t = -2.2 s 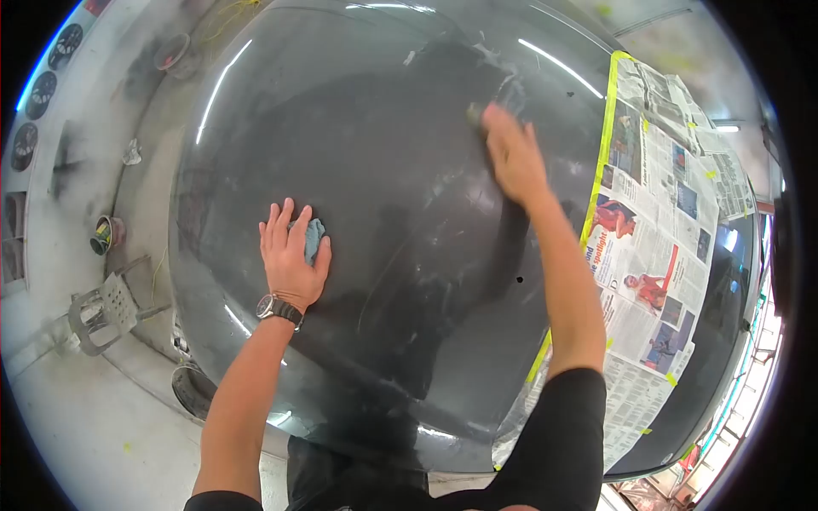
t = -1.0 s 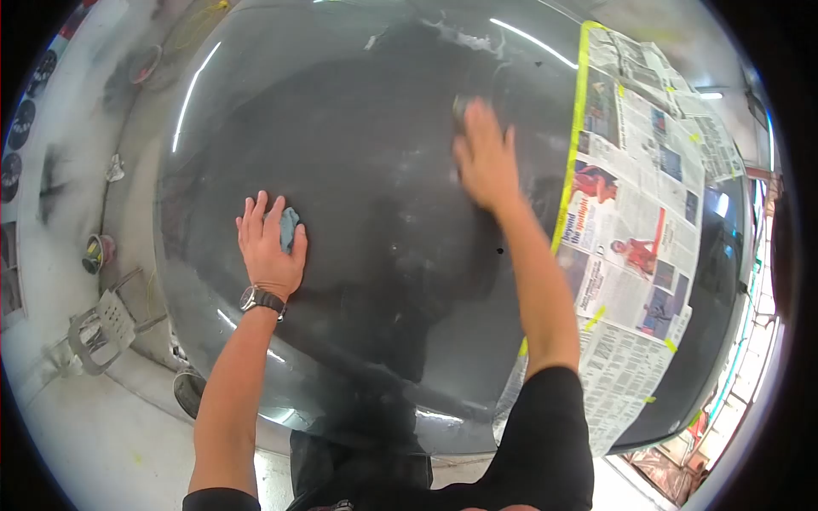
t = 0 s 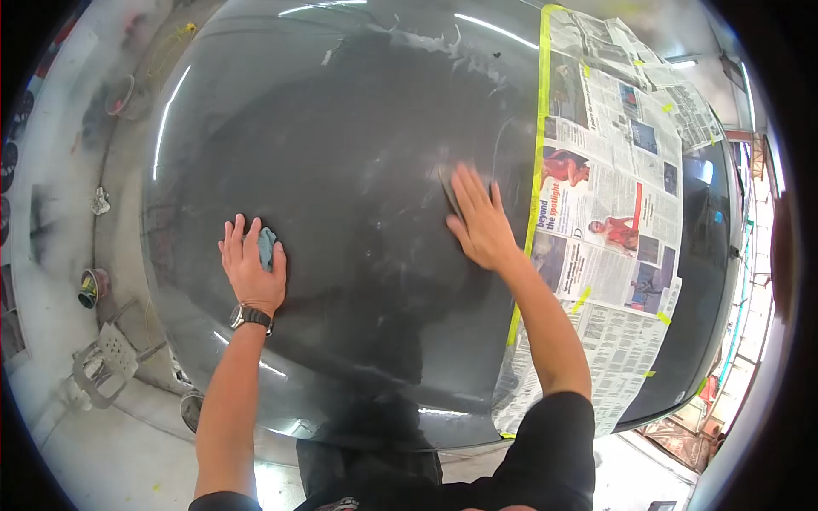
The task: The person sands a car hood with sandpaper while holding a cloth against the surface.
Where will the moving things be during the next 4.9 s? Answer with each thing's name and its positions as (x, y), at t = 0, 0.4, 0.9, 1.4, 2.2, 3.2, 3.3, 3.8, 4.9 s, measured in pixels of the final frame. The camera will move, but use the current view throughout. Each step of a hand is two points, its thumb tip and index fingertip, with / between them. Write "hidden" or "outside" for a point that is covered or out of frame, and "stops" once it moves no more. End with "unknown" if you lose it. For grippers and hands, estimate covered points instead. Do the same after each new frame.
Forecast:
sandpaper-wrapped block: (454, 181) (478, 143) (519, 152) (515, 120) (422, 121) (372, 185) (363, 239) (360, 222) (364, 158)
right hand: (449, 220)/(454, 177) (461, 170)/(483, 139) (496, 163)/(522, 148) (501, 128)/(516, 111) (420, 153)/(425, 116) (373, 223)/(374, 185) (374, 258)/(366, 225) (366, 257)/(363, 218) (365, 184)/(366, 152)

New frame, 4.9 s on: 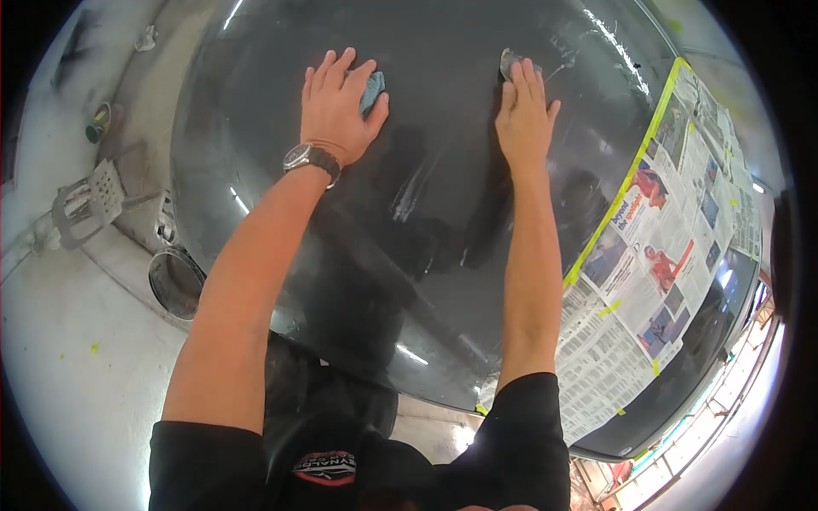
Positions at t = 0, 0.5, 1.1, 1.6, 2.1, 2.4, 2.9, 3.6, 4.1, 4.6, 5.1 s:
blue cloth: (371, 91) (372, 89) (374, 86) (305, 159) (308, 156) (307, 156) (304, 148) (306, 141) stops
sandpaper-wrapped block: (514, 66) (518, 75) (411, 196) (349, 228) (392, 268) (380, 262) (358, 272) (446, 341) (456, 344) (433, 322) (504, 263)
left hand: (380, 96)/(372, 62) (382, 95)/(372, 62) (384, 92)/(371, 58) (315, 162)/(300, 134) (315, 160)/(302, 133) (315, 159)/(303, 133) (312, 151)/(301, 123) (316, 144)/(303, 117) (316, 139)/(305, 111) (314, 138)/(302, 112) (315, 145)/(303, 117)
right hand: (502, 89)/(517, 63) (491, 108)/(511, 82) (399, 229)/(414, 197) (343, 262)/(352, 236) (380, 293)/(396, 271) (345, 274)/(375, 250) (336, 299)/(362, 270) (409, 344)/(445, 334) (422, 349)/(456, 339) (398, 339)/(437, 323) (470, 282)/(500, 263)

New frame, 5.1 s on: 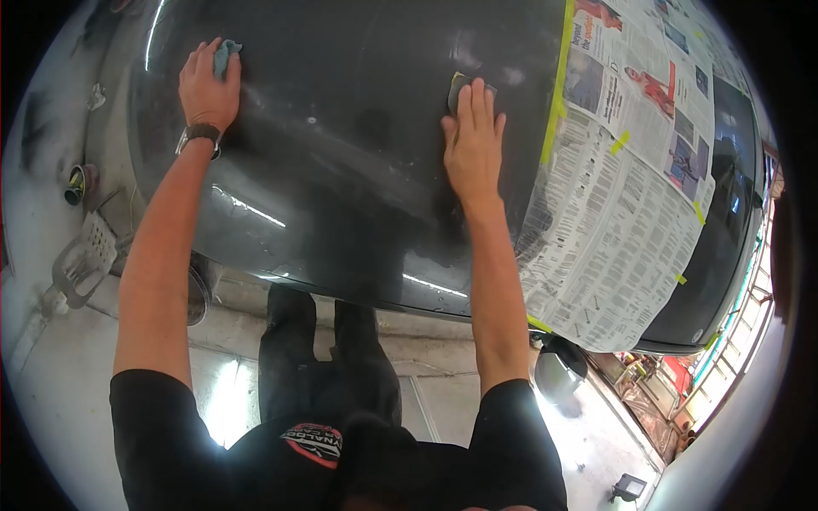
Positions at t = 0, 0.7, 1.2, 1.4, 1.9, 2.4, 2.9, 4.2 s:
blue cloth: (224, 56) (226, 57) (226, 58) (226, 57) (214, 46) (197, 35) (195, 38) (191, 24)
sandpaper-wrapped block: (465, 95) (386, 102) (355, 32) outside outside outside outside (441, 125)
left hand: (235, 55)/(219, 38) (234, 55)/(218, 38) (232, 57)/(216, 38) (231, 62)/(216, 42) (219, 48)/(202, 29) (204, 35)/(188, 21) (202, 35)/(188, 22) (197, 25)/(182, 13)
right hand: (439, 132)/(460, 95) (398, 152)/(391, 104) (372, 73)/(363, 30) outside outside outside outside (406, 162)/(441, 123)

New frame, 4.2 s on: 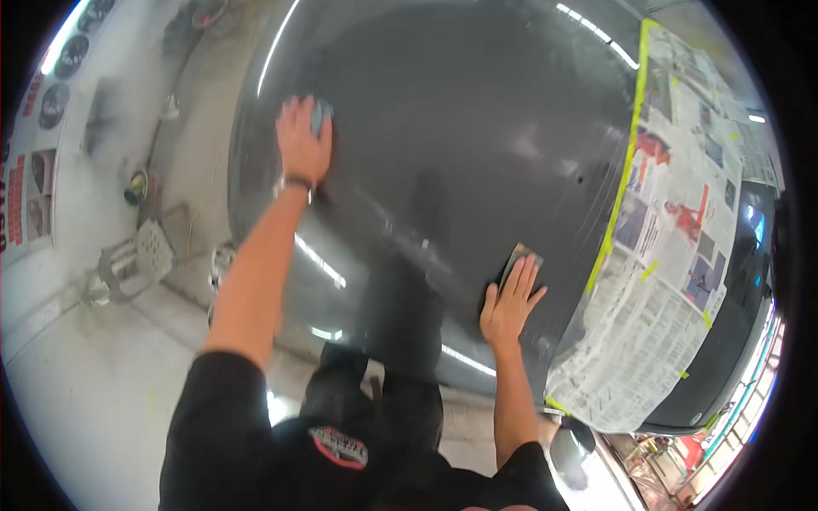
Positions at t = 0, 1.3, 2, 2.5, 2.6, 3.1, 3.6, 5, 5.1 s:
blue cloth: (320, 116) (262, 214) (255, 202) (255, 202) (256, 202) (255, 201) (255, 202) (258, 167) (258, 168)
sandpaper-wrapped block: (520, 264) (409, 248) (290, 158) (292, 154) (331, 190) (345, 199) (336, 198) (360, 117) (368, 159)
left hand: (326, 120)/(310, 99) (273, 209)/(256, 199) (261, 198)/(244, 187) (261, 198)/(244, 187) (261, 198)/(246, 187) (261, 197)/(245, 187) (259, 199)/(243, 187) (268, 162)/(250, 152) (268, 159)/(251, 149)
right hand: (490, 288)/(521, 262) (386, 268)/(403, 240) (285, 180)/(292, 153) (293, 185)/(295, 156) (331, 217)/(331, 184) (334, 223)/(343, 192) (332, 223)/(332, 184) (352, 159)/(362, 119) (361, 185)/(364, 144)

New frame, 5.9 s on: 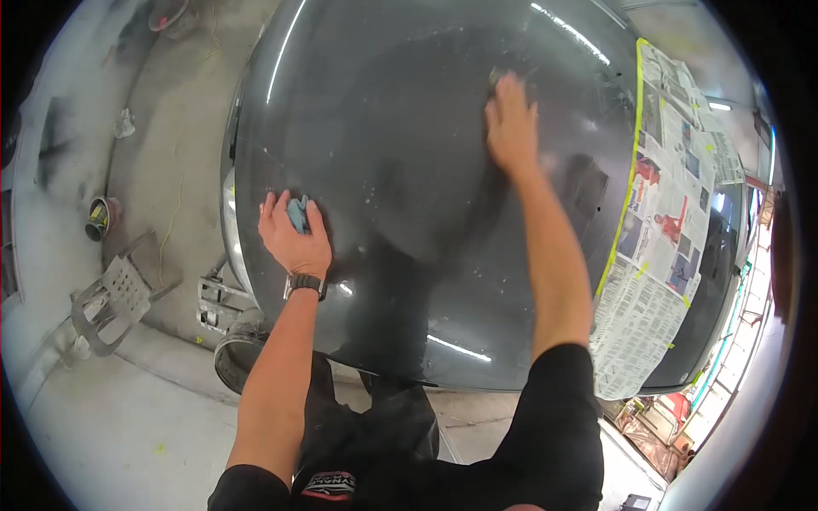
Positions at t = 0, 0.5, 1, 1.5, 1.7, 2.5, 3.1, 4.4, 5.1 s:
sandpaper-wrapped block: (502, 83) (501, 49) (512, 29) (504, 22) (436, 81) (446, 63) (430, 119) (430, 32) (481, 78)
right hand: (489, 106)/(501, 81) (485, 61)/(497, 44) (500, 38)/(507, 23) (488, 40)/(496, 21) (448, 107)/(446, 76) (441, 83)/(449, 52) (433, 137)/(429, 99) (414, 57)/(424, 27) (470, 107)/(484, 73)

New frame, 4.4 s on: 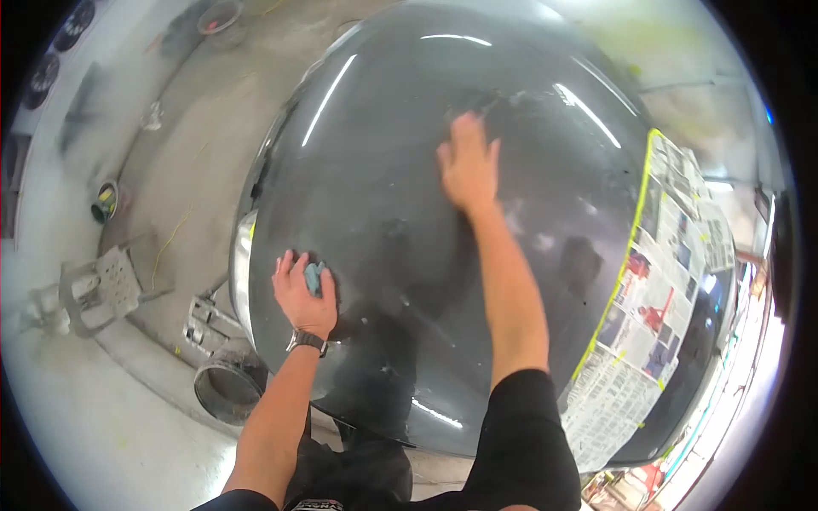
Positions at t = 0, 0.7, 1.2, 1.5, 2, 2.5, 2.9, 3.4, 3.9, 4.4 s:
sandpaper-wrapped block: (463, 126) (500, 179) (508, 204) (511, 210) (483, 228) (458, 216) (492, 136) (482, 127) (463, 129) (450, 133)
right hand: (444, 149)/(459, 121) (484, 205)/(503, 174) (503, 229)/(511, 202) (494, 232)/(509, 206) (470, 260)/(486, 227) (446, 252)/(461, 217) (475, 153)/(490, 130) (464, 149)/(480, 125) (445, 149)/(462, 123) (437, 157)/(448, 132)

